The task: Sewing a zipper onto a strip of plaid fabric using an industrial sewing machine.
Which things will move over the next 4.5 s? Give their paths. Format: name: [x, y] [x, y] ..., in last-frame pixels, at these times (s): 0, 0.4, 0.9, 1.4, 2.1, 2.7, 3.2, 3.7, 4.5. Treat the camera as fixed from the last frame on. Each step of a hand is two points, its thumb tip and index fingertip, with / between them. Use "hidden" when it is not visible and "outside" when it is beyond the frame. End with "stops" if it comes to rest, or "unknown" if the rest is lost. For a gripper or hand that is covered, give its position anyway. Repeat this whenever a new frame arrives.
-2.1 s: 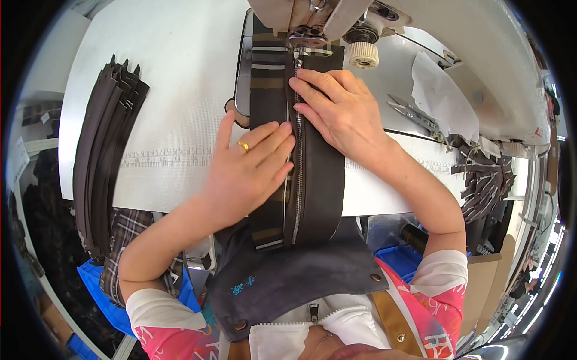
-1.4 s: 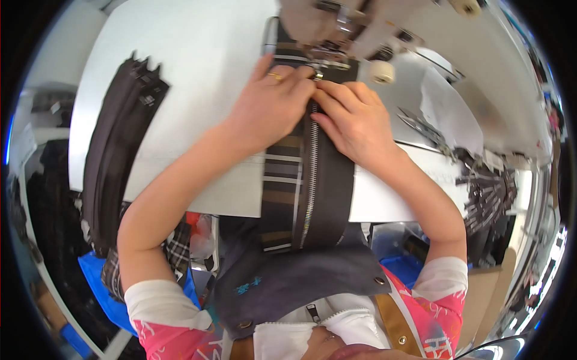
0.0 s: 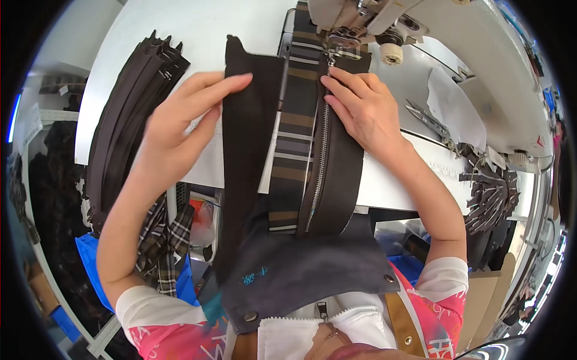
dark brown fabric strip with pale backing: [245, 144] [251, 148] [291, 135] [290, 134] [289, 134] [298, 136] [297, 137] [298, 136] [294, 133]
left hand: [214, 110]/[245, 79] [239, 103]/[270, 85] [293, 85]/[320, 70] [293, 82]/[318, 72] [288, 88]/[325, 70] [302, 98]/[328, 78] [285, 94]/[325, 78] [297, 95]/[323, 76] [282, 85]/[326, 70]
right hand: [331, 98]/[326, 78] [329, 105]/[328, 87] [331, 104]/[331, 82] [327, 106]/[331, 86] [332, 104]/[330, 84] [347, 82]/[335, 71] [337, 100]/[337, 75] [332, 104]/[339, 62] [559, 149]/[556, 148]

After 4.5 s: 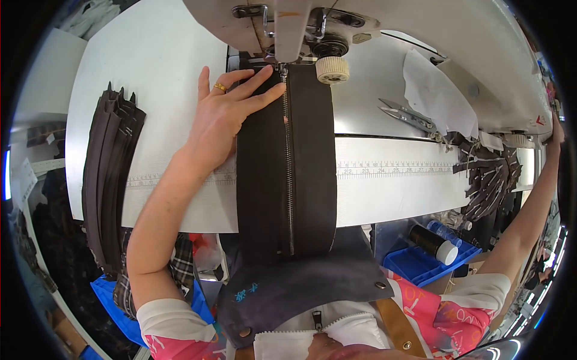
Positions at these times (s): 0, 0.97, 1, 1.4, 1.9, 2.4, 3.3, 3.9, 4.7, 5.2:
left hand: [239, 112]/[279, 84] [263, 117]/[278, 87] [263, 117]/[279, 87] [250, 112]/[279, 85] [262, 115]/[281, 86] [251, 109]/[279, 83] [271, 70]/[271, 60] [260, 72]/[256, 69] [246, 125]/[274, 92] [245, 117]/[282, 89]
right hand: [551, 105]/[547, 104] [291, 67]/[285, 55] [288, 67]/[284, 57] [314, 65]/[316, 63] [293, 69]/[298, 63] [294, 100]/[293, 84] [289, 106]/[283, 88] [289, 106]/[283, 88] [290, 106]/[287, 91] [296, 68]/[304, 62]

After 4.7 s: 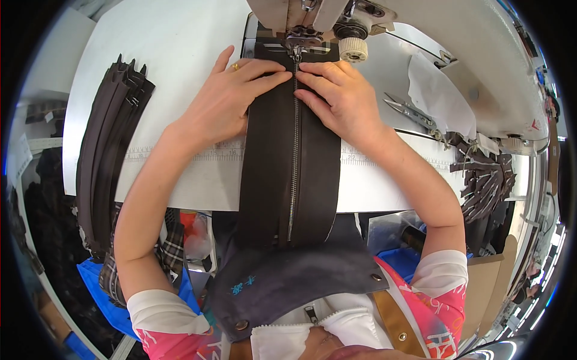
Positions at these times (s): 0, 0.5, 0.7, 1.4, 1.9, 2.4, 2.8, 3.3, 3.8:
left hand: [255, 106]/[287, 77] [255, 99]/[295, 75] [252, 98]/[293, 76] [271, 102]/[294, 75] [273, 103]/[291, 75] [249, 97]/[296, 80] stops
right hand: [301, 92]/[300, 77] [310, 58]/[317, 53] [320, 53]/[321, 49] [319, 49]/[319, 54] [304, 67]/[308, 60] stops

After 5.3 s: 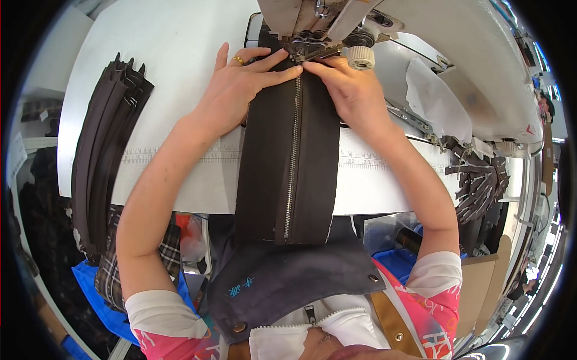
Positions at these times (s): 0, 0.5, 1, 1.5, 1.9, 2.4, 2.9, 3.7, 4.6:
plaid and dark fabric panel with metal zipper: [296, 144] [295, 147] [299, 150] [295, 147] [287, 152] [314, 143] [313, 134] [299, 149] [297, 150]
dark brown fabric strip with pale backing: [266, 144] [193, 122] [262, 152] [201, 126] [247, 38] stops
left hand: [250, 90]/[295, 69] [228, 135]/[246, 127] [254, 184]/[278, 173] [218, 133]/[227, 118] [248, 114]/[271, 99] [271, 89]/[278, 76] [288, 106]/[292, 77] [278, 208]/[288, 190] [270, 209]/[285, 199]
right hand: [327, 84]/[308, 65] [330, 145]/[323, 128] [313, 177]/[302, 157] [334, 202]/[300, 179] [321, 123]/[300, 96] [338, 102]/[332, 63] [332, 104]/[324, 66] [320, 137]/[308, 109] [338, 223]/[306, 213]

